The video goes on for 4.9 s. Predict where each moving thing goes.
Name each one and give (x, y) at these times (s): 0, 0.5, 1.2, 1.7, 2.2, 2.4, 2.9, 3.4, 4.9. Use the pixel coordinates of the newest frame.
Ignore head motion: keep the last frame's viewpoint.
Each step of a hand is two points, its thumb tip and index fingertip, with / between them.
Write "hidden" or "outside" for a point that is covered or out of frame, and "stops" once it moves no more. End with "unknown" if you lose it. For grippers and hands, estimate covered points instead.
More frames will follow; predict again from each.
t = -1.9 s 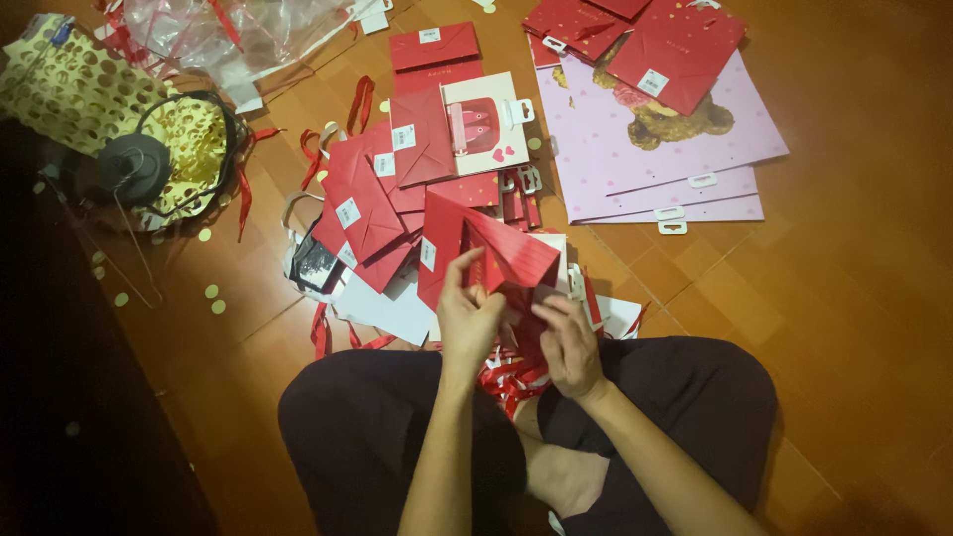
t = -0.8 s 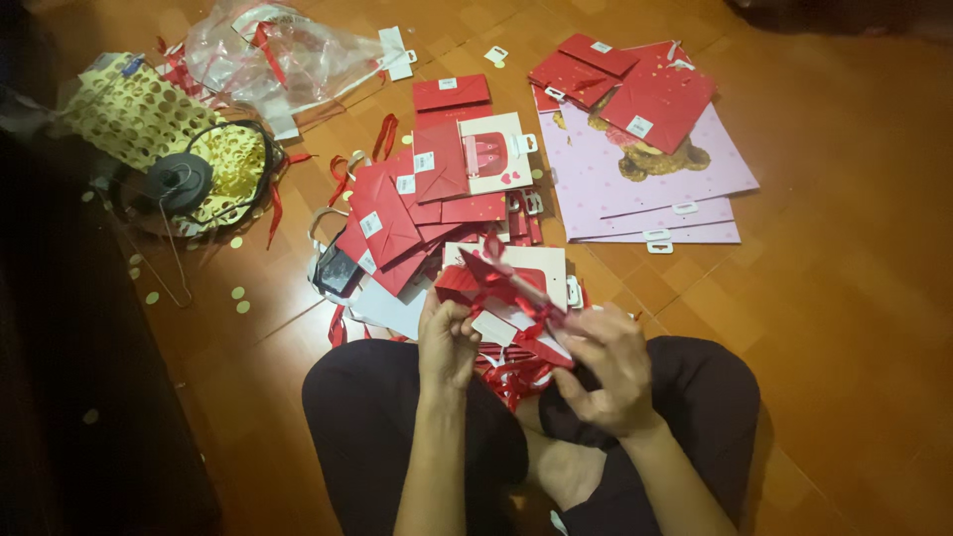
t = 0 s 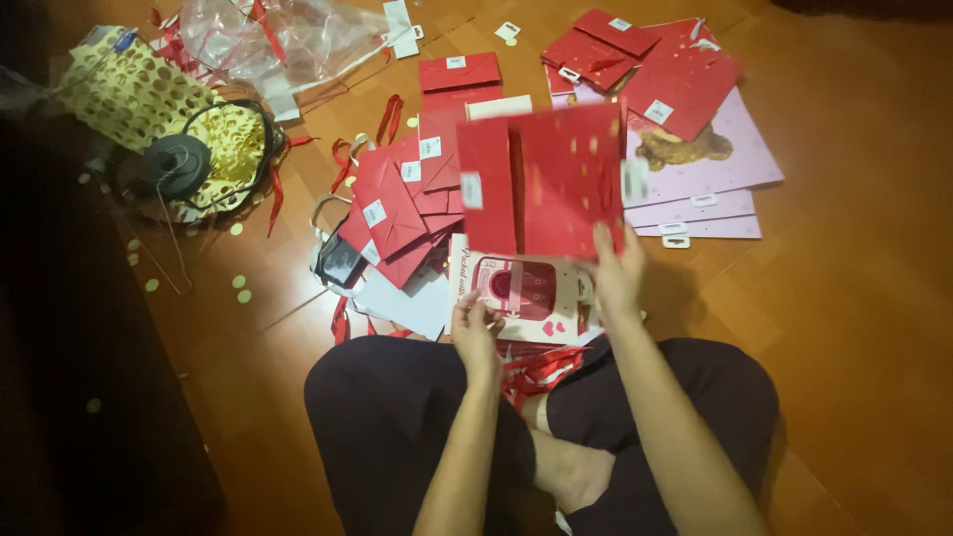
red gift bag with gold hearts: (539, 182) (501, 177) stops
left hand: (481, 302)/(479, 292) (571, 318)/(550, 294) (575, 324)/(563, 306) (577, 325)/(568, 324) (581, 327)/(575, 325) (571, 326)/(563, 316) (562, 323)/(546, 301) (564, 321)/(547, 308) (549, 315)/(550, 300)
right hand: (599, 228)/(600, 214) (606, 272)/(603, 265) (598, 279)/(608, 281) (598, 289)/(601, 307) (573, 299)/(575, 310) (601, 278)/(593, 281) (589, 281)/(589, 280) (578, 292)/(586, 286) (562, 305)/(567, 304)

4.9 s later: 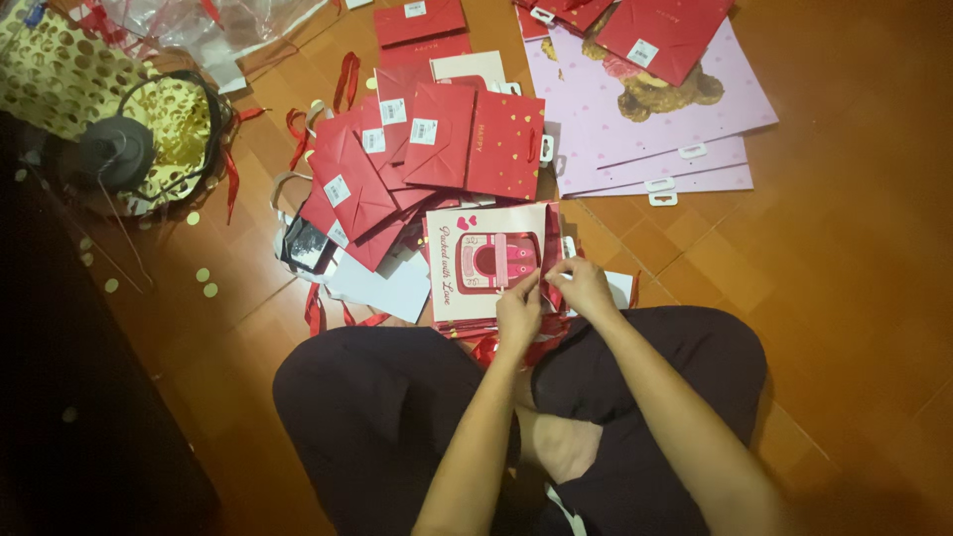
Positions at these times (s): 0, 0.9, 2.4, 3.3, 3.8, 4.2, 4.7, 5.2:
white ribbon handle: hidden (548, 288) (549, 266) (543, 268) (544, 266) (542, 269) (543, 266) hidden
left hand: (536, 288)/(537, 272) (538, 279)/(539, 278) (509, 347)/(505, 346) (527, 343)/(528, 330) (539, 333)/(528, 323) (547, 308)/(545, 285) (541, 262)/(538, 246) (548, 271)/(550, 248)

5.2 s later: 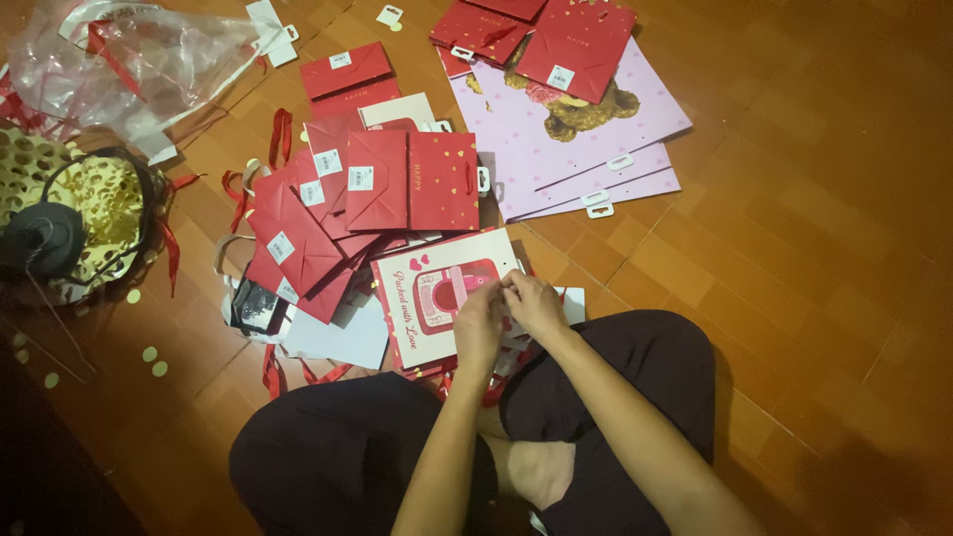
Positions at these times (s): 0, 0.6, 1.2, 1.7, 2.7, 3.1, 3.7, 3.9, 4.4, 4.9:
cream and red 'Packed with Love' gift bag: (451, 296) (449, 298) (449, 296) (446, 299) (448, 300) (444, 303) (431, 315) (436, 316) (446, 324) (463, 306)
white ribbon handle: hidden hidden (493, 291) (475, 286) (491, 310) (489, 313) (486, 307) (485, 305) stops
left hand: (497, 302)/(496, 280) (501, 300)/(499, 285) (483, 291)/(486, 292) (447, 278)/(454, 279) (482, 299)/(482, 291) (479, 295)/(477, 289) (473, 289)/(469, 288) (475, 291)/(472, 288) (481, 292)/(483, 301) (457, 287)/(473, 294)
right hand: (507, 290)/(506, 285) (506, 291)/(502, 283) (495, 299)/(496, 291) (501, 299)/(502, 294) (514, 292)/(512, 273) (498, 296)/(498, 275) (493, 307)/(484, 280) (498, 300)/(485, 284) (504, 296)/(503, 291) (528, 275)/(526, 274)

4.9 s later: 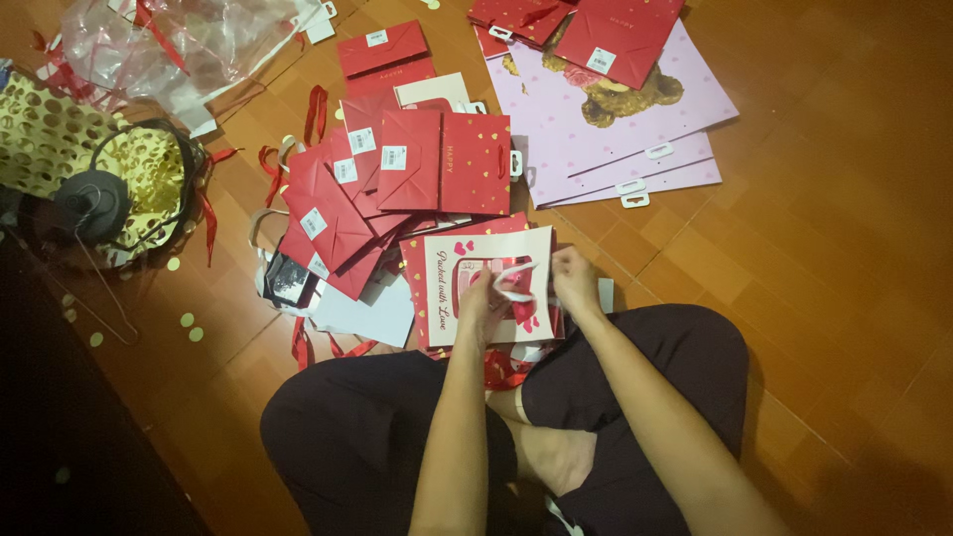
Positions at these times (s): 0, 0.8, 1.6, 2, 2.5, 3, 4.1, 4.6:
cream and red 'Packed with Love' gift bag: (488, 287) (492, 286) (467, 278) (460, 275) (476, 274) (447, 280) (452, 288) (441, 285)
white ribbon handle: (509, 281) (578, 246) hidden hidden hidden hidden hidden hidden
left hand: (483, 268)/(499, 275) (551, 296)/(525, 278) (517, 286)/(508, 285) (481, 286)/(476, 283) (469, 266)/(468, 258) (521, 286)/(495, 267) (506, 296)/(503, 288) (490, 286)/(485, 284)
right hand: (556, 259)/(554, 258) (605, 233)/(600, 229) (536, 292)/(531, 293) (517, 303)/(509, 289) (523, 276)/(508, 261) (521, 297)/(516, 273) (557, 241)/(563, 239) (559, 249)/(561, 242)

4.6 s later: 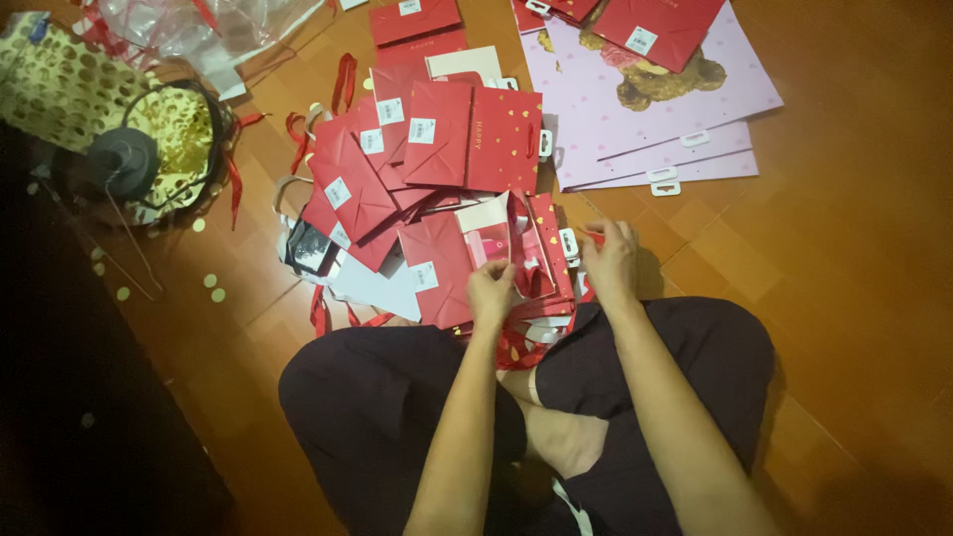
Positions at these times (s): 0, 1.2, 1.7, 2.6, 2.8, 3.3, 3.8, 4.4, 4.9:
cream and red 'Packed with Love' gift bag: (462, 264) (474, 265) (479, 265) (490, 262) (492, 257) (490, 266) (481, 276) stops
white ribbon handle: hidden (531, 275) (535, 275) (535, 259) (522, 261) (541, 291) (531, 299) (528, 304) (539, 273)
left hand: (510, 268)/(506, 265) (519, 276)/(518, 273) (528, 277)/(526, 270) (523, 253)/(524, 254) (468, 235)/(479, 234) (517, 247)/(518, 240) (522, 253)/(519, 247) (529, 256)/(522, 255) (520, 252)/(515, 258)
right hand: (585, 234)/(587, 227) (544, 279)/(540, 275) (543, 275)/(547, 270) (554, 265)/(569, 229) (558, 264)/(571, 229) (549, 256)/(555, 233) (537, 267)/(539, 242) (546, 259)/(541, 255) (552, 249)/(551, 247)

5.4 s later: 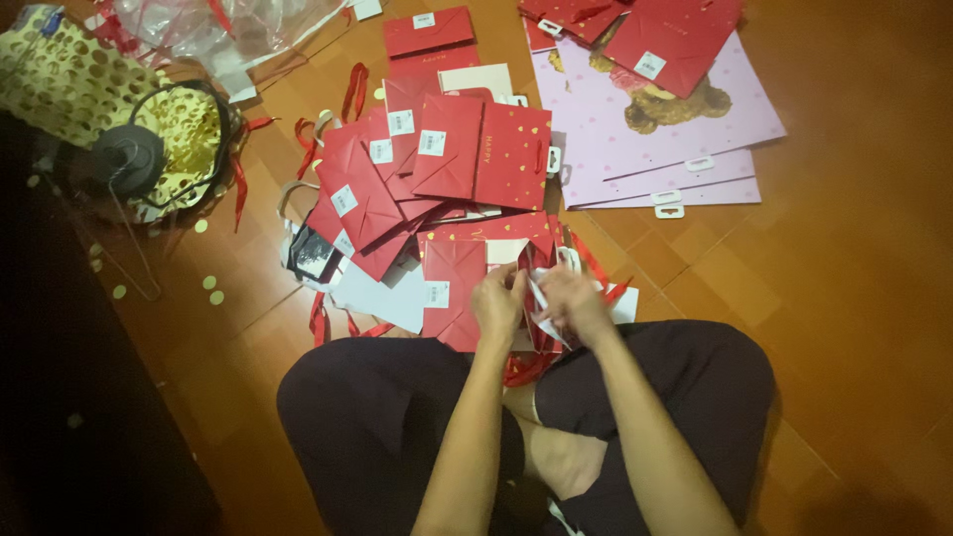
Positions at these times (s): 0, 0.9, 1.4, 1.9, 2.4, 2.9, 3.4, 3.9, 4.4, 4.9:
cream and red 'Packed with Love' gift bag: (481, 295) (485, 288) (489, 283) (492, 140) (474, 159) stops
red gift bag with gold hearts: (488, 231) (488, 231) (488, 231) (488, 231) (488, 231) (488, 231) (490, 279) stops
left hand: (522, 271)/(515, 265) (543, 275)/(542, 235) (539, 262)/(522, 229) (636, 354)/(638, 319) (658, 372)/(667, 347) (570, 295)/(544, 270) (560, 294)/(532, 266) (545, 289)/(536, 277) (527, 289)/(525, 278) (527, 282)/(530, 276)
right hand: (554, 272)/(546, 279) (527, 308)/(523, 292) (540, 321)/(569, 266) (569, 200)/(607, 163) (609, 248)/(612, 234) (574, 249)/(582, 240) (580, 247)/(576, 236) (560, 262)/(558, 262) (545, 283)/(548, 279) (544, 280)/(548, 275)

